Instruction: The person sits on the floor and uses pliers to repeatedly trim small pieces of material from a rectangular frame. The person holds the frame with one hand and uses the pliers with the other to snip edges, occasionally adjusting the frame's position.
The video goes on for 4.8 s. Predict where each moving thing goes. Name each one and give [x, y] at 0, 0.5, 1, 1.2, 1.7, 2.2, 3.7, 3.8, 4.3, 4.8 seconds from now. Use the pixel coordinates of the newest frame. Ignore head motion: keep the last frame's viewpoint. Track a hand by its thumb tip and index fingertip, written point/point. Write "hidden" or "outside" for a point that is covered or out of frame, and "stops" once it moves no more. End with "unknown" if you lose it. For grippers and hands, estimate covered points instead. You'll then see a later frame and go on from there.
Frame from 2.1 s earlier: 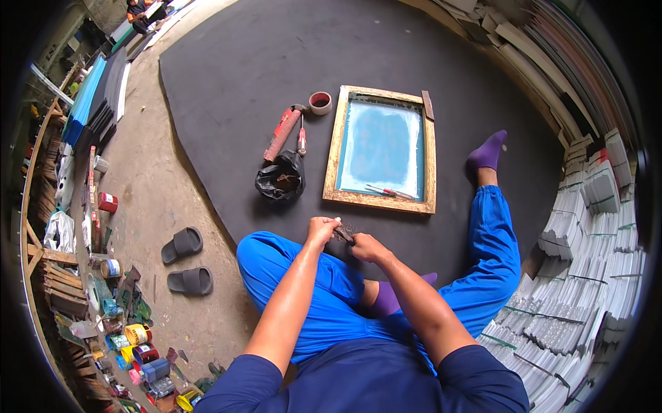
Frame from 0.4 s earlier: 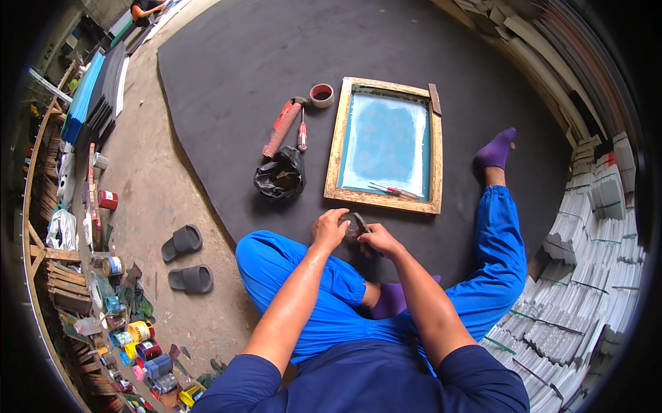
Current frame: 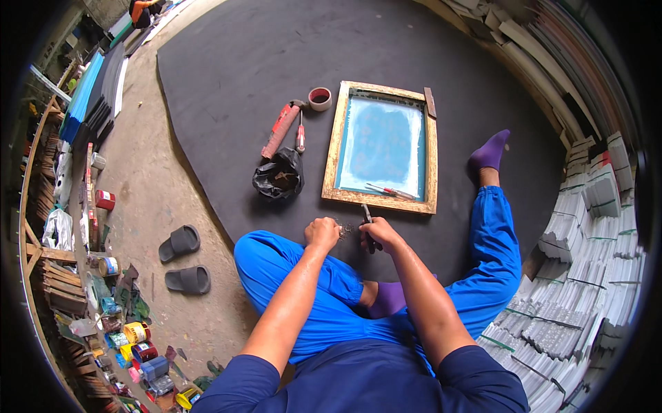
dark metal pliers: [370, 226] [372, 219] [376, 218] [372, 218] [377, 221] [377, 219] [377, 204] [377, 206] [365, 227] [360, 232]
left hand: [341, 227]/[335, 228] [345, 230]/[338, 229] [350, 228]/[342, 228] [351, 228]/[340, 229] [352, 225]/[341, 228] [354, 223]/[342, 229] [345, 221]/[336, 225] [346, 221]/[337, 225] [346, 220]/[343, 216] [342, 225]/[342, 221]
right hand: [360, 228]/[361, 231] [363, 215]/[364, 222] [371, 218]/[371, 225] [367, 220]/[368, 226] [370, 223]/[369, 225] [371, 220]/[370, 226] [376, 207]/[379, 205] [376, 209]/[379, 208] [365, 233]/[369, 231] [368, 239]/[367, 237]

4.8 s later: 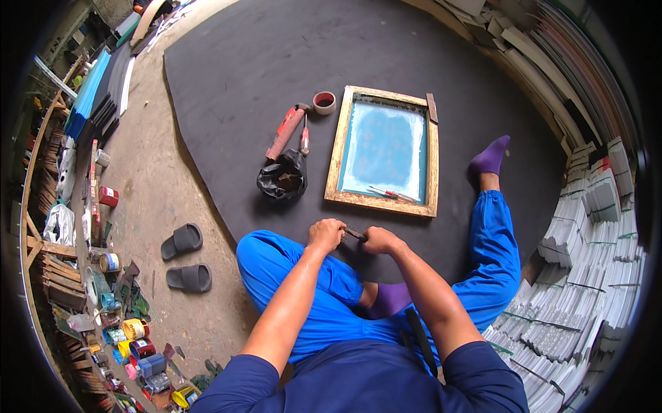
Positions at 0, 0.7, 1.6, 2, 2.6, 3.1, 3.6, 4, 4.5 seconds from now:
dark metal pliers: [361, 237] [374, 224] [370, 219] [356, 240] [373, 230] [377, 220] [379, 221] [369, 224] [353, 242]
right hand: [368, 245]/[367, 243] [366, 221]/[370, 230] [364, 223]/[363, 224] [354, 247]/[351, 247] [364, 228]/[367, 234] [370, 216]/[372, 223] [373, 223]/[375, 228] [366, 227]/[372, 226] [348, 250]/[355, 252]

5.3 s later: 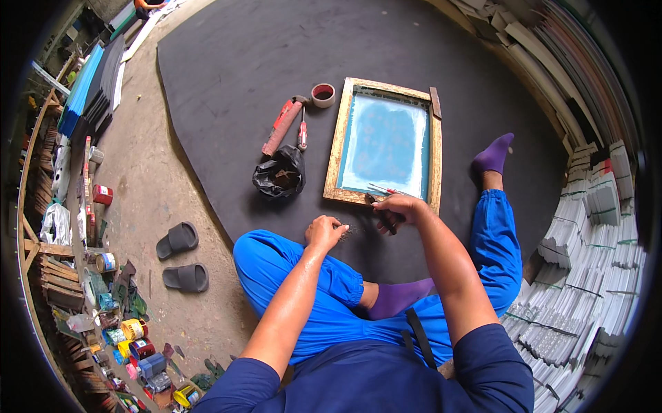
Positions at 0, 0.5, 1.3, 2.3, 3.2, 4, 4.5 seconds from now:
dark metal pliers: [381, 212] [379, 214] [354, 239] [367, 216] [353, 236] [351, 242] [370, 226]
left hand: [346, 228]/[338, 226] [348, 225]/[340, 226] [340, 217]/[341, 224] [348, 223]/[339, 226] [341, 223]/[342, 216] [333, 233]/[328, 232] [340, 227]/[331, 220]
right hand: [375, 205]/[378, 214] [375, 213]/[379, 222] [352, 244]/[355, 237] [358, 216]/[361, 225] [351, 243]/[348, 242] [345, 248]/[347, 248] [361, 229]/[362, 228]

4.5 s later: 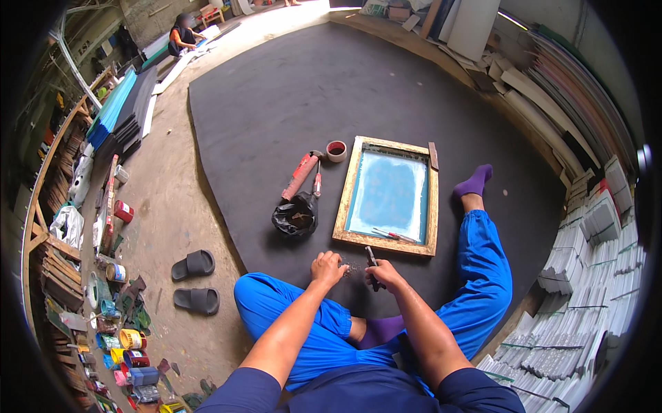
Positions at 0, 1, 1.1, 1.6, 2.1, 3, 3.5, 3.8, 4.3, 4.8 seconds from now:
left hand: [348, 267]/[339, 260] [354, 268]/[351, 250] [355, 269]/[351, 252] [356, 269]/[353, 254] [351, 261]/[351, 252] [347, 275]/[338, 275] [346, 272]/[336, 274] [345, 267]/[343, 261] [343, 267]/[341, 267] [347, 274]/[340, 275]
right hand: [366, 269]/[367, 269] [368, 260]/[371, 265] [368, 259]/[371, 264] [374, 259]/[375, 261] [361, 277]/[356, 274] [371, 252]/[368, 258] [370, 260]/[372, 266] [365, 271]/[368, 271] [362, 277]/[365, 280] [364, 263]/[367, 268]

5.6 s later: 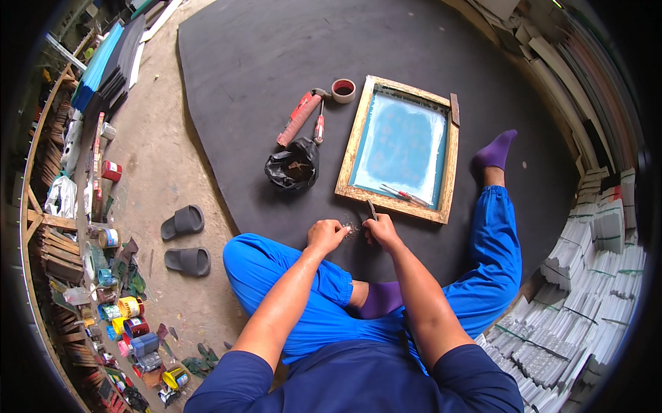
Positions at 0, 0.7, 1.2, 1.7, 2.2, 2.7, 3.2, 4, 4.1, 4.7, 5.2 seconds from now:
dark metal pliers: [374, 219] [379, 214] [379, 218] [367, 232] [372, 217] [374, 214] [359, 236] [379, 216] [378, 216] [377, 213] [360, 233]
left hand: [348, 228]/[340, 231] [346, 226]/[340, 232] [347, 223]/[343, 223] [344, 225]/[341, 224] [348, 234]/[339, 234] [351, 230]/[342, 232] [345, 226]/[344, 220] [344, 237]/[335, 237] [346, 237]/[335, 237] [350, 233]/[339, 234] [346, 225]/[345, 219]
right hand: [366, 222]/[365, 225] [380, 218]/[384, 224] [374, 222]/[377, 224] [362, 238]/[366, 241] [366, 216]/[370, 225] [369, 217]/[371, 220] [357, 241]/[355, 243] [372, 218]/[378, 222] [374, 217]/[378, 222] [376, 214]/[378, 212] [359, 240]/[357, 239]

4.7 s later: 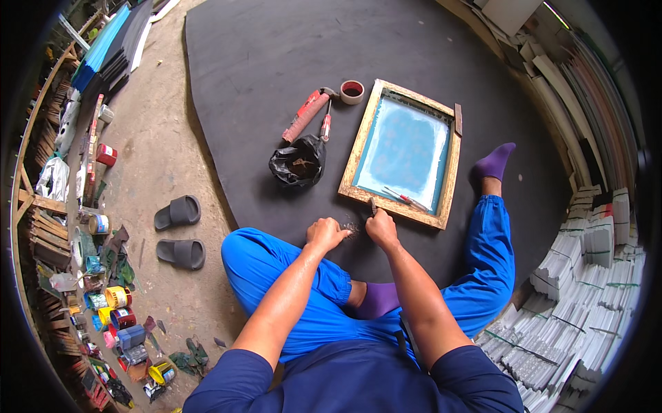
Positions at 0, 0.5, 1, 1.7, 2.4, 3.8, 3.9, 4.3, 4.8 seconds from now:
dark metal pliers: [375, 215] [358, 234] [371, 230] [381, 221] [380, 220] [370, 221] [358, 232] [362, 234] [384, 213]
left hand: [348, 233]/[337, 234] [345, 225]/[344, 219] [340, 234]/[335, 232] [347, 233]/[336, 234] [349, 232]/[338, 234] [347, 220]/[340, 225] [344, 215]/[345, 224] [340, 222]/[338, 223] [344, 224]/[337, 223]
right hand: [375, 216]/[376, 214] [357, 241]/[355, 239] [362, 232]/[362, 231] [376, 221]/[370, 222] [371, 222]/[372, 224] [365, 226]/[372, 227] [358, 236]/[363, 236] [355, 239]/[359, 242] [378, 209]/[379, 218]

